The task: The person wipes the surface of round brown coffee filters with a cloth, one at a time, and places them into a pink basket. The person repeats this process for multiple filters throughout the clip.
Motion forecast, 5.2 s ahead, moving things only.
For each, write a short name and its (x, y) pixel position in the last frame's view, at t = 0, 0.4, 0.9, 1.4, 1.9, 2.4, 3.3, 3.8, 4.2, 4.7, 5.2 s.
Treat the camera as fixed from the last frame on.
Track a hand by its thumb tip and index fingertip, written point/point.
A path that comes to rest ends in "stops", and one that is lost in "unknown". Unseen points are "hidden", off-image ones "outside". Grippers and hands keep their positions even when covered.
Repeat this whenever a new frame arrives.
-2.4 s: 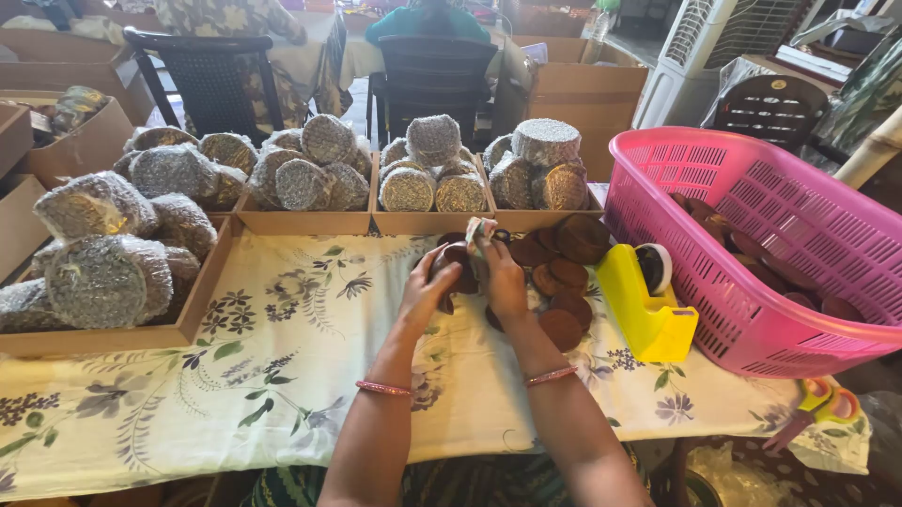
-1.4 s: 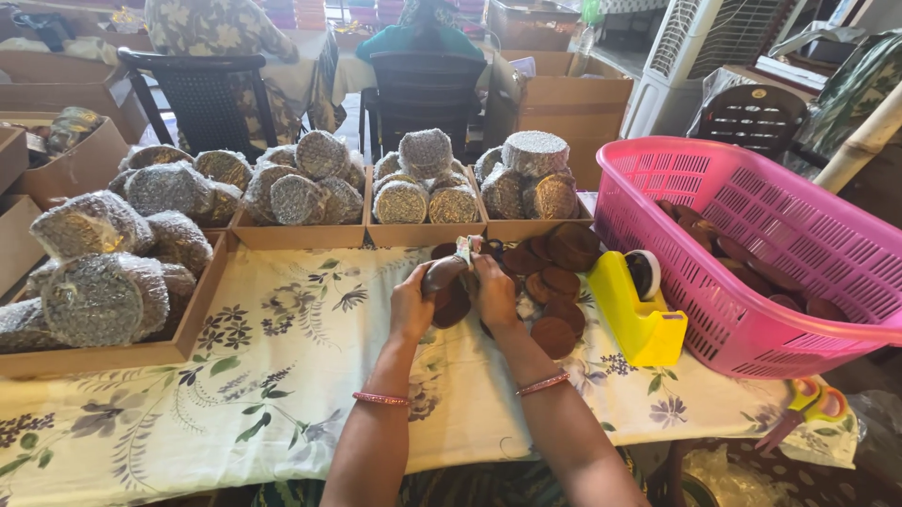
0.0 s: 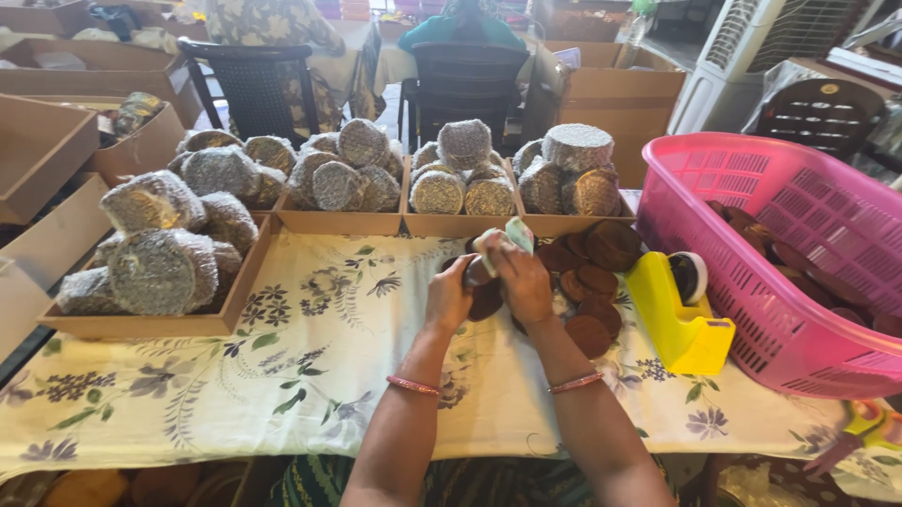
left hand: (469, 280)/(476, 253) (471, 277)/(476, 252) (493, 281)/(479, 240) (475, 279)/(471, 239) (478, 281)/(473, 242) (467, 276)/(465, 240) (466, 274)/(466, 257) (467, 274)/(468, 258) (469, 289)/(466, 268) (470, 275)/(470, 256) (468, 278)/(470, 248)
right hand: (504, 273)/(492, 245) (501, 271)/(488, 245) (508, 262)/(519, 241) (496, 259)/(510, 239) (494, 260)/(509, 236) (498, 265)/(505, 252) (507, 268)/(511, 241) (506, 267)/(493, 238) (480, 278)/(472, 266) (508, 267)/(494, 238) (503, 266)/(495, 240)

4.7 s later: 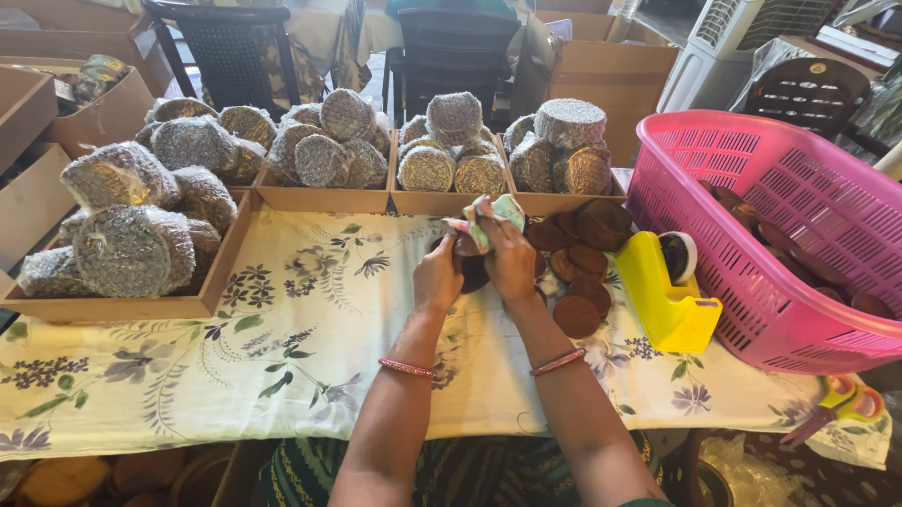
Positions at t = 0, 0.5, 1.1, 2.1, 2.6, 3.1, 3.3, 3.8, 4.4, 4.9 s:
round brown wooden bowl: (469, 262) (467, 256) (469, 253) (443, 243) (448, 237) (452, 242) (448, 245) (455, 243) (453, 242) (437, 222)
small pale green cloth: (490, 221) (491, 217) (479, 218) (453, 223) (459, 223) (464, 231) (453, 262) (469, 245) (493, 232) (465, 222)
left hand: (456, 254)/(456, 234) (455, 257)/(456, 225) (461, 262)/(462, 217) (449, 232)/(428, 223) (456, 229)/(430, 216) (460, 233)/(437, 217) (437, 226)/(423, 225) (459, 234)/(438, 213) (481, 283)/(456, 247) (399, 222)/(413, 214)
right hand: (495, 244)/(481, 215) (490, 244)/(481, 217) (488, 246)/(483, 213) (457, 262)/(455, 216) (464, 258)/(459, 236) (464, 252)/(459, 234) (451, 274)/(446, 272) (467, 255)/(462, 237) (502, 230)/(513, 219) (470, 254)/(460, 230)

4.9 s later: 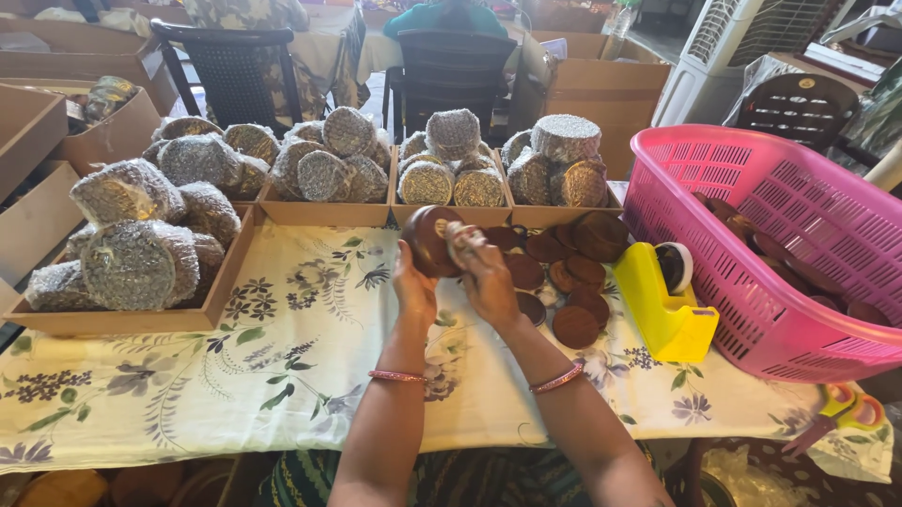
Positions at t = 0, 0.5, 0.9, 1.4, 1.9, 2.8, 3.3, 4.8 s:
round brown wooden bowl: (435, 241) (446, 249) (444, 247) (445, 247) (486, 279) (470, 271) (438, 242) (454, 254)
small pale green cloth: (464, 241) (484, 239) (456, 243) (457, 237) (500, 249) (499, 264) (454, 251) (492, 246)
left hand: (398, 241)/(413, 232) (398, 241)/(421, 231) (400, 244)/(429, 231) (400, 246)/(444, 233) (495, 277)/(487, 266) (433, 241)/(457, 251) (378, 245)/(422, 232) (440, 243)/(446, 242)
right hand: (468, 272)/(458, 249) (487, 259)/(482, 236) (451, 280)/(444, 250) (439, 288)/(426, 262) (517, 236)/(498, 238) (490, 251)/(510, 234) (435, 284)/(427, 261) (495, 249)/(497, 230)

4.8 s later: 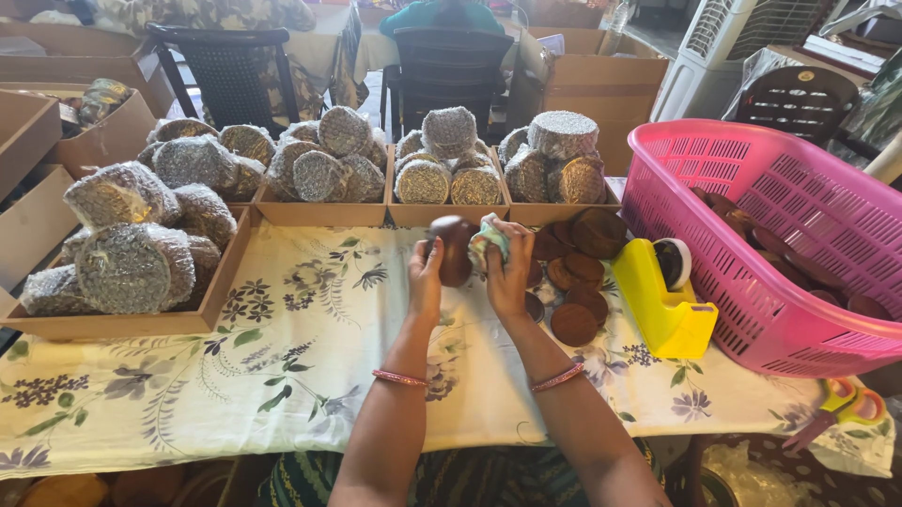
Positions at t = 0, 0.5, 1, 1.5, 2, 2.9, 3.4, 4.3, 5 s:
round brown wooden bowl: (451, 251) (457, 253) (454, 258) (466, 261) (470, 272) (437, 246) (421, 241) (429, 241) (446, 253)
small pale green cloth: (488, 242) (481, 245) (467, 248) (488, 234) (482, 239) (451, 246) (437, 260) (447, 257) (451, 251)
left hand: (436, 240)/(443, 240) (449, 244)/(452, 247) (452, 248)/(452, 244) (465, 251)/(466, 253) (481, 290)/(467, 259) (432, 248)/(420, 240) (402, 244)/(395, 233) (405, 242)/(401, 235) (408, 239)/(441, 233)
right hand: (491, 246)/(493, 227) (487, 254)/(484, 226) (477, 264)/(469, 244) (498, 250)/(493, 223) (488, 240)/(484, 228) (456, 269)/(439, 253) (453, 286)/(431, 272) (457, 281)/(445, 273) (444, 277)/(454, 229)

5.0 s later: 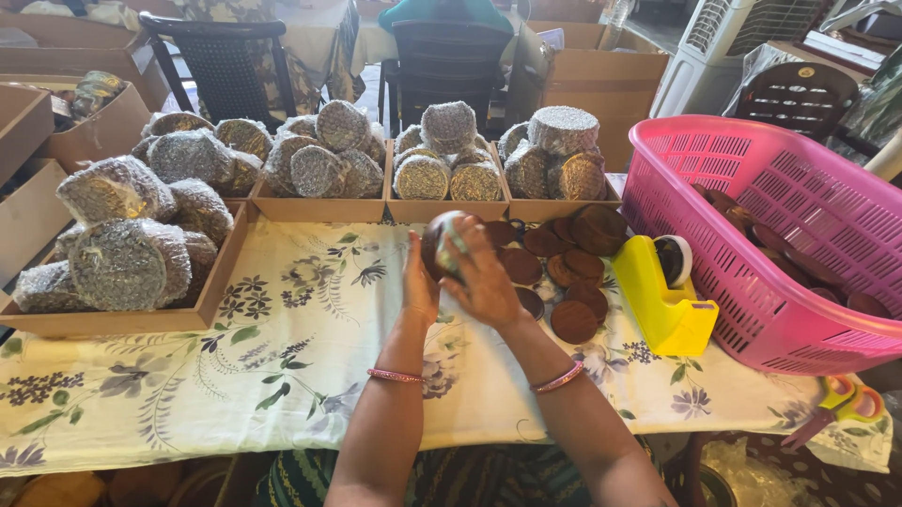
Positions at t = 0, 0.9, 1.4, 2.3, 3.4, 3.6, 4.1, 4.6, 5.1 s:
round brown wooden bowl: (445, 248) (450, 249) (474, 259) (450, 248) (474, 274) (466, 271) (452, 270) (452, 256) (452, 265)
small pale green cloth: (451, 246) (482, 230) (490, 231) (459, 243) (495, 250) (500, 235) (466, 249) (463, 250) (471, 257)
left hand: (407, 234)/(440, 228) (394, 236)/(436, 228) (481, 263)/(469, 260) (424, 240)/(436, 231) (475, 259)/(441, 224) (457, 249)/(455, 230) (439, 249)/(455, 242) (436, 242)/(450, 235) (438, 251)/(451, 246)
right hand: (444, 273)/(455, 224) (463, 257)/(484, 211) (486, 242)/(485, 217) (445, 269)/(445, 232) (507, 228)/(491, 233) (512, 230)/(508, 225) (463, 270)/(452, 254) (463, 265)/(464, 230) (458, 270)/(467, 262)

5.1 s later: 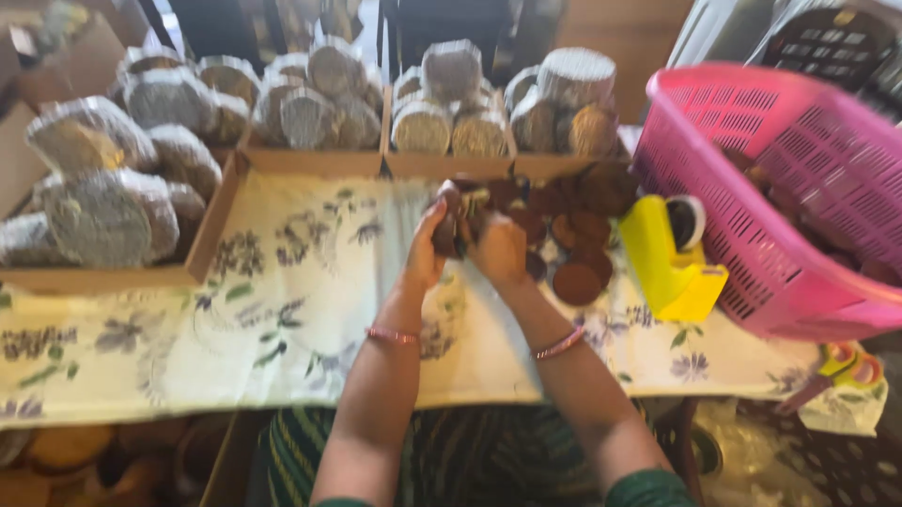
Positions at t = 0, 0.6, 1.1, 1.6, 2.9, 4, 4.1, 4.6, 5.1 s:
round brown wooden bowl: (454, 221) (455, 212) (461, 220) (469, 228) (474, 226) (474, 222) (474, 226) (471, 219) (466, 223)
small pale green cloth: (474, 213) (462, 219) (478, 209) (476, 236) (483, 226) (487, 209) (486, 212) (490, 210) (476, 195)
left hand: (439, 206)/(453, 201) (424, 195)/(442, 188) (450, 213)/(459, 198) (461, 216)/(463, 182) (470, 211)/(470, 178) (479, 226)/(466, 174) (463, 209)/(463, 180) (453, 200)/(462, 181) (455, 209)/(462, 177)
right hand: (460, 226)/(470, 218) (468, 240)/(462, 238) (465, 231)/(470, 205) (470, 227)/(474, 205) (479, 228)/(485, 211) (484, 222)/(484, 198) (480, 219)/(487, 203) (478, 230)/(483, 212) (482, 224)/(476, 196)

